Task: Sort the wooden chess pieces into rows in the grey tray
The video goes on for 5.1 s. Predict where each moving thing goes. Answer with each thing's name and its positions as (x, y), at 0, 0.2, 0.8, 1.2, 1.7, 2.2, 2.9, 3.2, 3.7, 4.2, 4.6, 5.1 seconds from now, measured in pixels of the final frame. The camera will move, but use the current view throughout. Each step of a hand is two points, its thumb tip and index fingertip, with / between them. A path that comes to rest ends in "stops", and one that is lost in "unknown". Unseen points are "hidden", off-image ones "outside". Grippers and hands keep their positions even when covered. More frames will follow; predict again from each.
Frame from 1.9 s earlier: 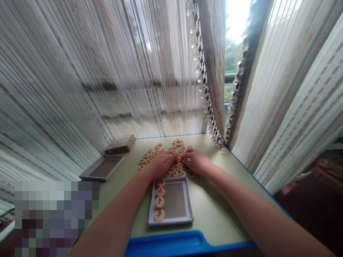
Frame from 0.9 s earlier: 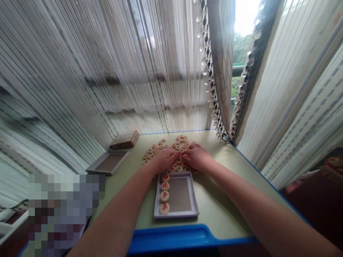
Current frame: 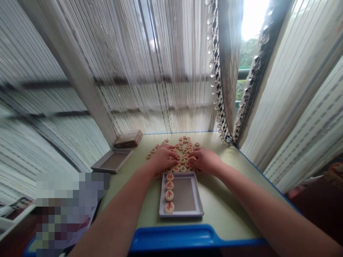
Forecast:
round wooden chess piece with red character: hidden hidden hidden hidden hidden hidden hidden (188, 143) (191, 142) (192, 144) (191, 142) (178, 200)
left hand: (178, 163)/(177, 160) (178, 160)/(179, 157) (173, 157)/(179, 157) (168, 151)/(173, 149) (176, 149)/(181, 148) (185, 146)/(187, 146) (186, 147)/(185, 146) (188, 144)/(187, 142) (192, 142)/(190, 142) (190, 145)/(191, 146) (191, 141)/(190, 144) (160, 177)/(163, 177)
right hand: (190, 160)/(189, 159) (196, 153)/(195, 152) (202, 154)/(199, 154) (200, 157)/(198, 157) (193, 148)/(190, 146) (193, 148)/(189, 148) (192, 150)/(188, 148) (194, 147)/(190, 145) (192, 145)/(191, 142) (193, 148)/(193, 145) (191, 145)/(190, 142) (179, 204)/(177, 195)

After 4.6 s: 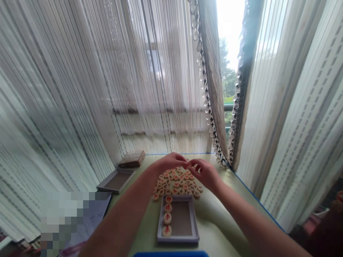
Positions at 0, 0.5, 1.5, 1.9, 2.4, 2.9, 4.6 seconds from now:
round wooden chess piece with red character: (189, 165) (176, 218) (168, 231) stops
left hand: (189, 164)/(189, 167) (161, 197)/(164, 198) (163, 241)/(169, 233) (161, 238)/(168, 229) (159, 235)/(166, 221) (156, 226)/(160, 216) (172, 181)/(170, 186)
right hand: (190, 168)/(189, 165) (177, 225)/(175, 216) (170, 242)/(171, 239) (172, 241)/(170, 241) (172, 240)/(170, 240) (173, 241)/(169, 239) (174, 182)/(172, 178)

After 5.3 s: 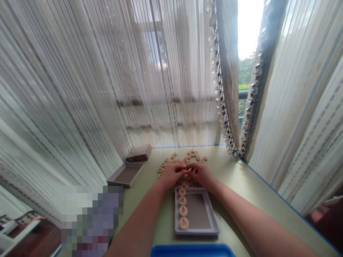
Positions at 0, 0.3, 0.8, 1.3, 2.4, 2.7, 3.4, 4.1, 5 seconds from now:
round wooden chess piece with red character: hidden hidden (185, 174) (185, 173) (193, 195) (191, 194) (190, 194) stops
left hand: (186, 172)/(188, 170) (181, 172)/(183, 169) (184, 175)/(184, 173) (185, 176)/(183, 173) (178, 176)/(182, 176) (181, 181)/(182, 184) (182, 183)/(181, 187) (182, 182)/(181, 187) (181, 178)/(180, 184)
right hand: (187, 172)/(184, 169) (189, 174)/(185, 172) (188, 176)/(185, 176) (188, 175)/(185, 173) (196, 199)/(195, 195) (193, 199)/(192, 194) (191, 197)/(191, 195) (192, 196)/(191, 193) (196, 178)/(191, 176)

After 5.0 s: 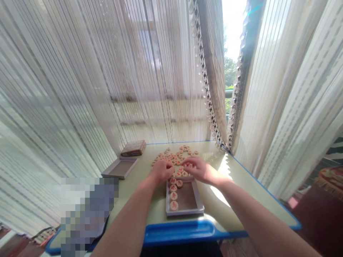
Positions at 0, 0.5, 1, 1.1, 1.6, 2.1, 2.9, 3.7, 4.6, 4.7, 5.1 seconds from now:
left hand: (172, 169)/(172, 175) (179, 154)/(180, 156) (179, 160)/(181, 161) (181, 160)/(183, 162) (183, 162)/(185, 163) (180, 164)/(183, 167) (180, 160)/(182, 161) (181, 160)/(183, 162) (182, 160)/(184, 163) (182, 160)/(184, 162) (180, 159)/(182, 161)
right hand: (185, 167)/(181, 166) (194, 160)/(192, 160) (193, 164)/(190, 165) (194, 164)/(190, 164) (198, 165)/(196, 165) (196, 163)/(194, 163) (198, 162)/(193, 162) (202, 168)/(200, 166) (197, 172)/(198, 170) (196, 171)/(195, 169) (195, 167)/(191, 165)

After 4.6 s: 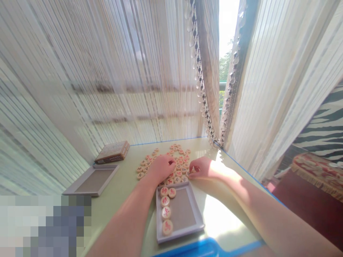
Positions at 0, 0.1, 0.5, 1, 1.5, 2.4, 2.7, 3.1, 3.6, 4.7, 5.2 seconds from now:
left hand: (174, 163)/(176, 166) (173, 164)/(175, 165) (171, 162)/(173, 164) (165, 159)/(168, 160) (160, 158)/(165, 158) (169, 161)/(175, 159) (161, 161)/(169, 156) (162, 165)/(170, 163) (171, 177)/(170, 175) (176, 174)/(173, 172) (174, 174)/(172, 174)
right hand: (191, 176)/(192, 173) (190, 175)/(189, 172) (189, 170)/(184, 168) (189, 164)/(183, 162) (187, 162)/(183, 159) (189, 162)/(184, 159) (190, 164)/(184, 163) (188, 165)/(182, 165) (180, 172)/(177, 176) (176, 175)/(172, 172) (173, 175)/(173, 167)

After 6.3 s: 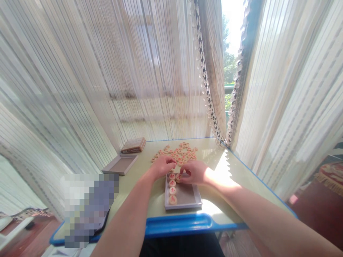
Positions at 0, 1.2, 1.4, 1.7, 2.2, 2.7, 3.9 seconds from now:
left hand: (174, 166)/(176, 166) (152, 155)/(155, 157) (151, 157)/(154, 156) (149, 158)/(153, 154) (152, 157)/(156, 154) (158, 150)/(158, 149) (160, 148)/(158, 148)
right hand: (179, 180)/(182, 175) (181, 171)/(181, 167) (180, 162)/(179, 162) (169, 155)/(167, 157) (170, 152)/(168, 152) (164, 152)/(162, 146) (160, 147)/(160, 146)

